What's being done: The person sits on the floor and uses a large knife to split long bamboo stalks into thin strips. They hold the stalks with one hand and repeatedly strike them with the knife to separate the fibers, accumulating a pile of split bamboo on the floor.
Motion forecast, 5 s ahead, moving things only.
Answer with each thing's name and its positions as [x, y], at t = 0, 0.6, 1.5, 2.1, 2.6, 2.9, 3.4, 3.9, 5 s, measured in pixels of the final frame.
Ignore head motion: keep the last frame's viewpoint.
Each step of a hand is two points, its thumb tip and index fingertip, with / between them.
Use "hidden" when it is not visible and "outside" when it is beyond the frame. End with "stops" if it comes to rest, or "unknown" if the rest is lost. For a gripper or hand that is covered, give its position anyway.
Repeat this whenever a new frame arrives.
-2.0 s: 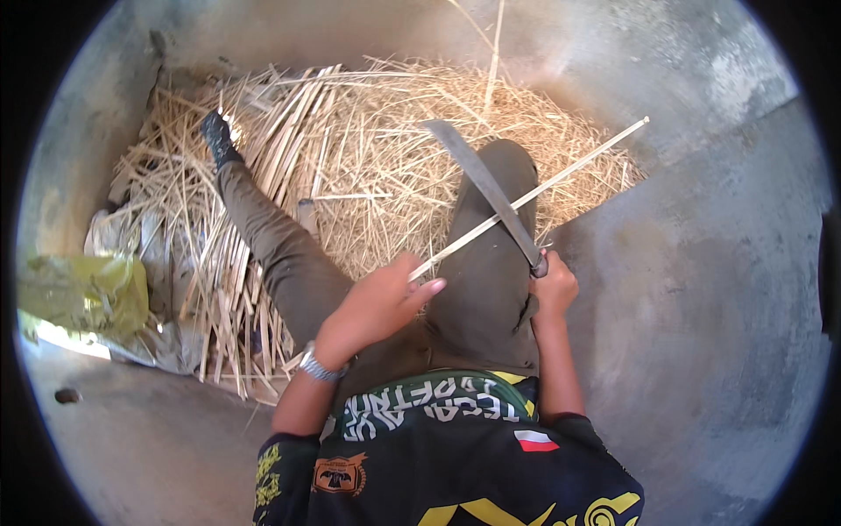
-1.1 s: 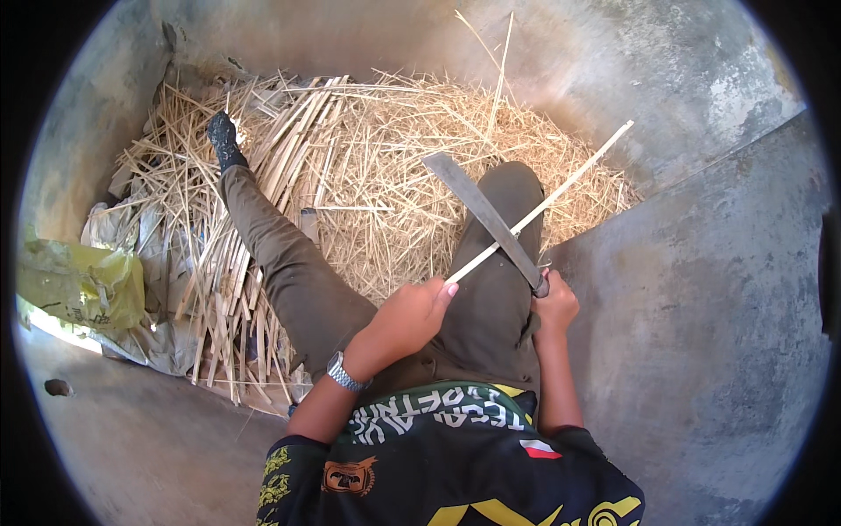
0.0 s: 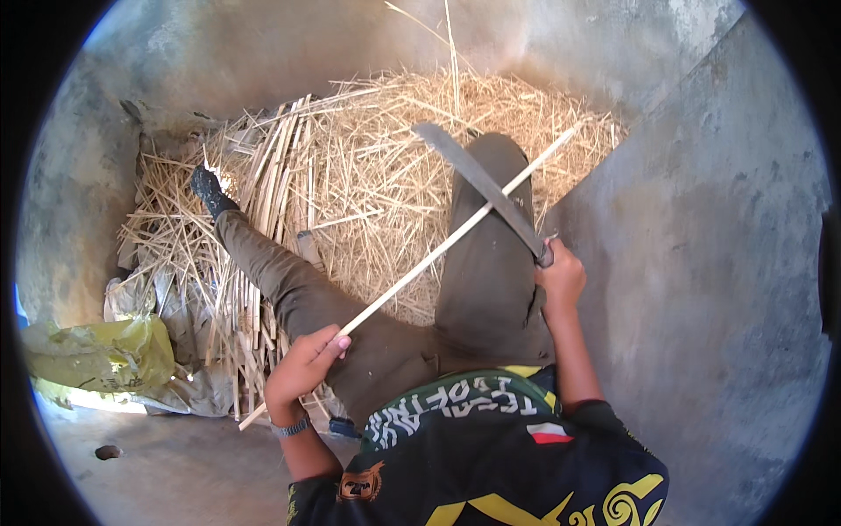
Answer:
large machete knife: [489, 189] [478, 189] [472, 190] [459, 215] [509, 184] [547, 226] [481, 186] [465, 206] [502, 209]
long thin bamboo strip: [414, 272] [477, 204] [410, 260] [415, 205] [448, 186] [452, 163] [460, 246] [429, 261] [358, 290]
left hand: [348, 339]/[340, 355] [437, 269]/[431, 291] [348, 336]/[343, 355] [365, 301]/[362, 317] [386, 292]/[378, 310] [384, 289]/[379, 306] [422, 299]/[408, 312] [381, 297]/[374, 323] [247, 356]/[242, 377]
right hand: [542, 250]/[546, 246] [526, 255]/[537, 254] [529, 260]/[538, 245] [530, 247]/[543, 258] [532, 252]/[548, 261] [539, 247]/[546, 264] [519, 260]/[540, 267] [513, 274]/[535, 275] [527, 287]/[550, 296]

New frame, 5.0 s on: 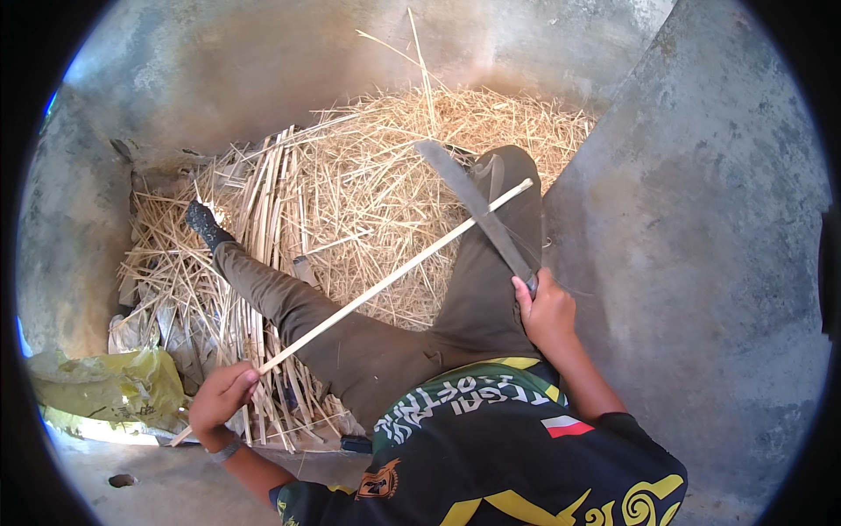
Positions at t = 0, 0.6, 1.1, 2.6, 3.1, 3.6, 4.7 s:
large machete knife: [481, 213] [488, 212] [454, 220] [429, 225] [460, 209] [486, 205] [459, 205]
long thin bamboo strip: [355, 304] [388, 299] [416, 290] [451, 238] [395, 291] [342, 308] [454, 227]
left hand: [255, 374]/[251, 396] [315, 349]/[313, 367] [406, 304]/[400, 305] [443, 257]/[433, 268] [337, 342]/[333, 361] [241, 389]/[244, 399] [421, 275]/[423, 293]
right hand: [513, 283]/[537, 289] [527, 283]/[547, 293] [502, 278]/[527, 284] [482, 279]/[508, 280] [497, 274]/[521, 279] [509, 270]/[530, 281] [492, 269]/[513, 279]

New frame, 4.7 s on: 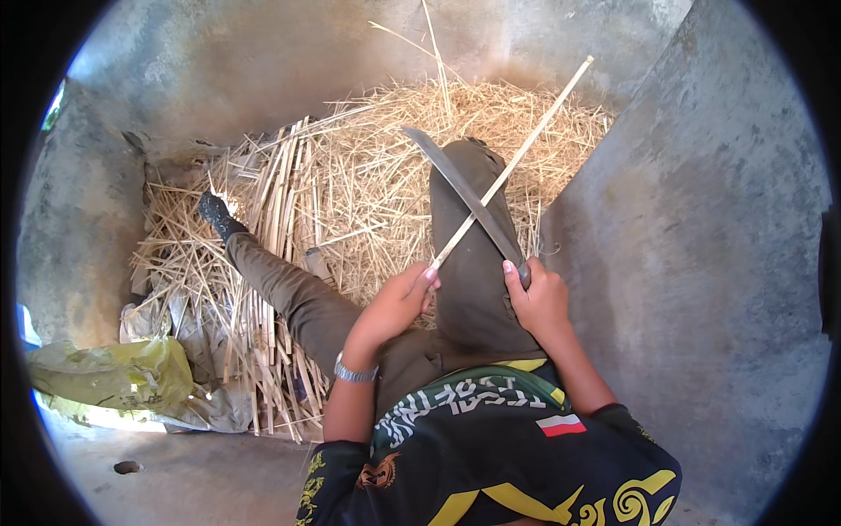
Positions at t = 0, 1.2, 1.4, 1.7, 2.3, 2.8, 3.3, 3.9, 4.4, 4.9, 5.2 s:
large machete knife: [473, 201] [454, 210] [461, 211] [443, 237] [525, 208] [558, 169] [434, 233] [449, 174] [497, 100] [489, 93] [510, 93]
long thin bamboo strip: [468, 224] [467, 212] [462, 236] [471, 231] [114, 417] [495, 184] [474, 194] [471, 219] [464, 222] [460, 213] [455, 219]
left hand: [432, 272]/[434, 290] [427, 261]/[419, 281] [417, 283]/[409, 305] [396, 319]/[396, 342] [177, 433]/[192, 434] [414, 282]/[419, 300] [436, 277]/[434, 298] [436, 282]/[436, 309] [433, 281]/[429, 310] [419, 288]/[413, 319] [416, 286]/[409, 318]
right hand: [505, 267]/[526, 278] [500, 272]/[524, 280] [506, 275]/[531, 280] [503, 284]/[532, 281] [546, 283]/[561, 298] [563, 247]/[577, 259] [518, 226]/[524, 228] [530, 188]/[538, 190] [542, 158]/[550, 164] [541, 139]/[549, 144] [537, 138]/[543, 147]

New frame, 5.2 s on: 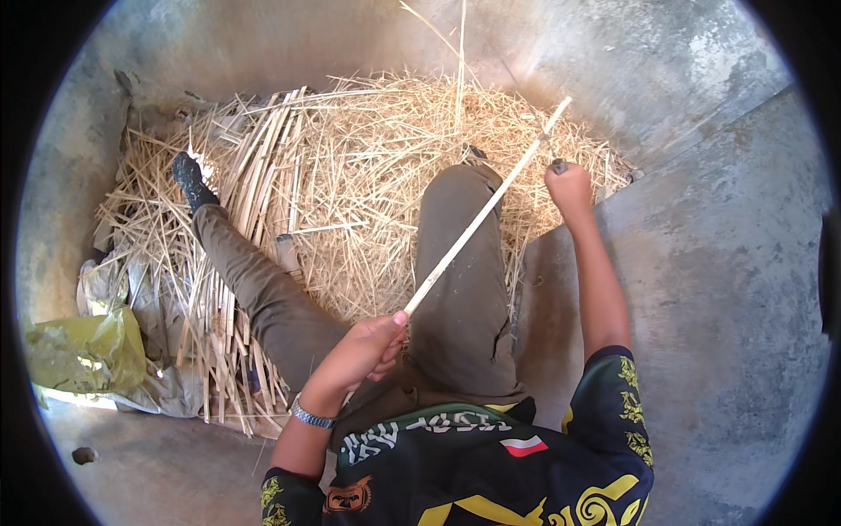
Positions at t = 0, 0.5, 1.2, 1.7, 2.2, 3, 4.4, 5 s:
large machete knife: [535, 116] [503, 95] [471, 128] [515, 110] [570, 124] [476, 158] [596, 90] [427, 250]
long thin bamboo strip: [456, 249] [440, 248] [441, 239] [431, 249] [456, 237] [447, 248] [467, 237] [449, 254]
left hand: [401, 313]/[389, 345] [358, 359]/[349, 390] [363, 355]/[354, 385] [364, 355]/[355, 384] [376, 355]/[370, 383] [381, 356]/[375, 374] [384, 362]/[374, 383] [382, 348]/[373, 381]
right hand: [550, 170]/[554, 180] [536, 166]/[543, 171] [542, 161]/[550, 169] [559, 155]/[564, 159] [547, 188]/[545, 198] [547, 170]/[556, 173] [575, 154]/[576, 169] [517, 223]/[524, 226]

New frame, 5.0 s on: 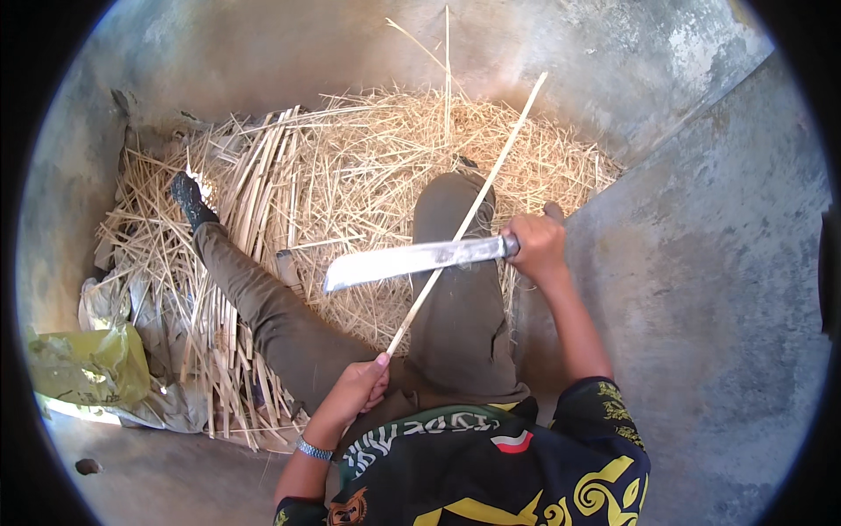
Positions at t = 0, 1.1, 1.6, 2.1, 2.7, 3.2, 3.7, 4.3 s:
large machete knife: [423, 258] [524, 93] [486, 130] [486, 130] [417, 235] [423, 227] [434, 220] [422, 254]
long thin bamboo strip: [444, 260] [439, 255] [431, 265] [433, 258] [432, 259] [456, 266] [460, 270] [457, 294]
left hand: [383, 354]/[375, 387] [383, 350]/[376, 384] [380, 353]/[374, 387] [378, 351]/[373, 384] [392, 331]/[386, 361] [438, 301]/[433, 328] [429, 317]/[418, 345] [421, 336]/[406, 369]
right hand: [509, 227]/[515, 230] [556, 152]/[561, 159] [547, 157]/[552, 161] [544, 173]/[553, 176] [501, 260]/[508, 264] [502, 275]/[503, 263] [510, 279]/[513, 269] [518, 277]/[524, 282]

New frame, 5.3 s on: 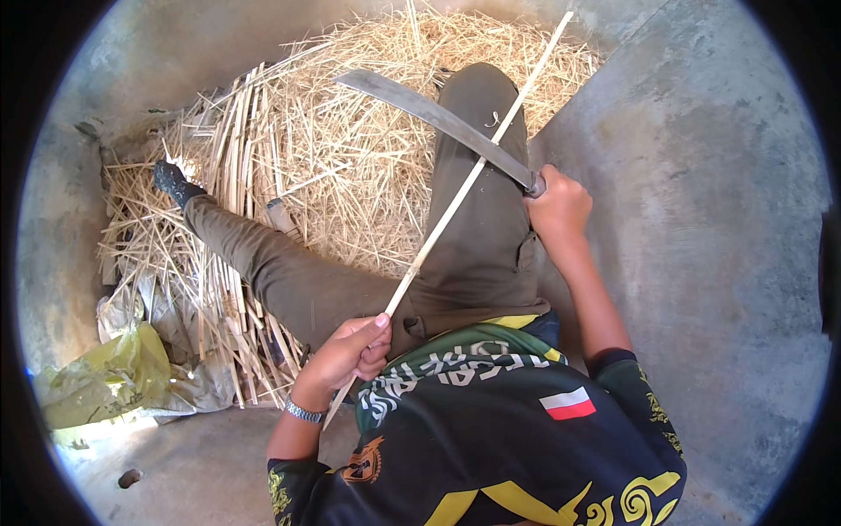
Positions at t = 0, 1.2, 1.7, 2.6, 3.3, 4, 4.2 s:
large machete knife: [447, 124] [402, 154] [429, 130] [462, 28] [534, 32] [397, 116] [440, 68]
long thin bamboo strip: [447, 217] [439, 193] [452, 228] [430, 218] [409, 218] [420, 138] [425, 140]
left hand: [382, 313]/[374, 344] [416, 248]/[407, 283] [417, 294]/[408, 329] [401, 305]/[397, 340] [382, 298]/[377, 334] [411, 180]/[399, 197] [417, 189]/[404, 206]
right hand: [534, 193]/[540, 181] [510, 172]/[517, 179] [531, 179]/[536, 183] [526, 85]/[532, 86] [534, 91]/[537, 104] [488, 139]/[495, 137] [510, 113]/[515, 114]

